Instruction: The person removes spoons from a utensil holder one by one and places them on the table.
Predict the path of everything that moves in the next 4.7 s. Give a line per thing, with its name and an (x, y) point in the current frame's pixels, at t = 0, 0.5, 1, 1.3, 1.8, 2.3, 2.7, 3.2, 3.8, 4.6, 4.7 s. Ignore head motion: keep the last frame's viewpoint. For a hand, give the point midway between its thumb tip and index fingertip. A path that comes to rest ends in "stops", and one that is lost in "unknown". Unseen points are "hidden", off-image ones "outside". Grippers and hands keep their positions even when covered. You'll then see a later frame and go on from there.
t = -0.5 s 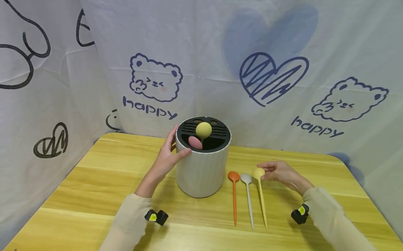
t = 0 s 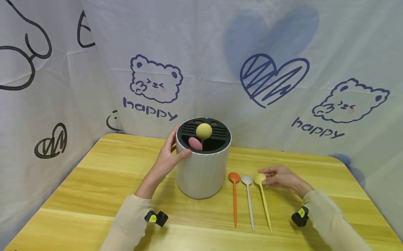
right hand: (256, 174) (255, 175) (254, 176) (253, 176) (255, 175) (256, 173) (254, 164) (244, 151) (232, 139) (220, 125) (219, 125)

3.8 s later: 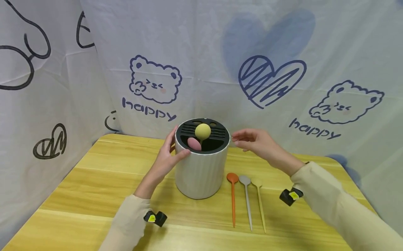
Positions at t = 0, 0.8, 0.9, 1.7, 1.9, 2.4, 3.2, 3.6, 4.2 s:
yellow plastic spoon: (203, 132) (203, 132) (203, 132) (203, 131) (201, 133) (205, 132) (207, 123) (214, 117) (223, 113)
right hand: (231, 139) (219, 126) (218, 125) (207, 128) (206, 131) (209, 129) (213, 112) (221, 99) (226, 91)

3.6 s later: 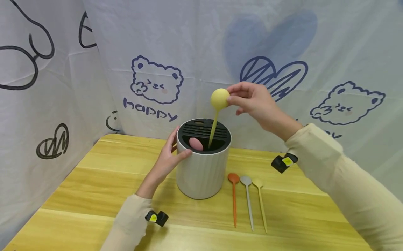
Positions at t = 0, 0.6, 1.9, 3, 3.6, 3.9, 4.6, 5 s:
yellow plastic spoon: (216, 117) (225, 113) (235, 121) (241, 153) (244, 168) (250, 178) (264, 190) (270, 195)
right hand: (223, 99) (229, 91) (238, 99) (242, 130) (243, 143) (248, 150) (259, 163) (263, 170)

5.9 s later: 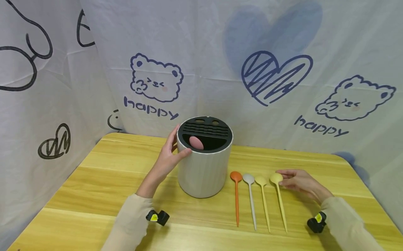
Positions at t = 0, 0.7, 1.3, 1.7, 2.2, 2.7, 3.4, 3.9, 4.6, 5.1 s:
right hand: (272, 175) (269, 177) (269, 178) (269, 178) (270, 173) (276, 171) (255, 156) (241, 143) (218, 139) (197, 138)

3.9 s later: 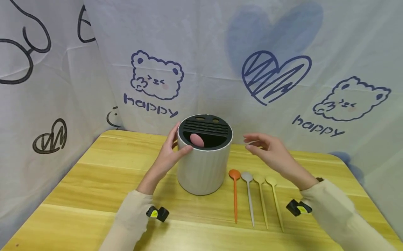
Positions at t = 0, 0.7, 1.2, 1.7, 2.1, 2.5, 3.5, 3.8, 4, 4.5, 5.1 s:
pink plastic spoon: (196, 140) (196, 140) (196, 140) (197, 140) (199, 138) (200, 138) (211, 133) (212, 131) (213, 131) (214, 128) (218, 124)
right hand: (241, 142) (218, 137) (198, 136) (197, 142) (200, 138) (202, 138) (210, 125) (212, 123) (213, 122) (215, 120) (219, 113)

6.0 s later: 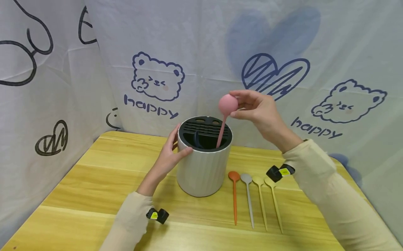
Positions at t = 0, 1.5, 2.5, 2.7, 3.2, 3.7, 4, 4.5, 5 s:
pink plastic spoon: (224, 121) (234, 137) (237, 165) (237, 172) (240, 183) (247, 189) (256, 186) (271, 191) (280, 193)
right hand: (227, 106) (236, 115) (237, 142) (238, 147) (239, 158) (244, 162) (253, 162) (265, 166) (273, 170)

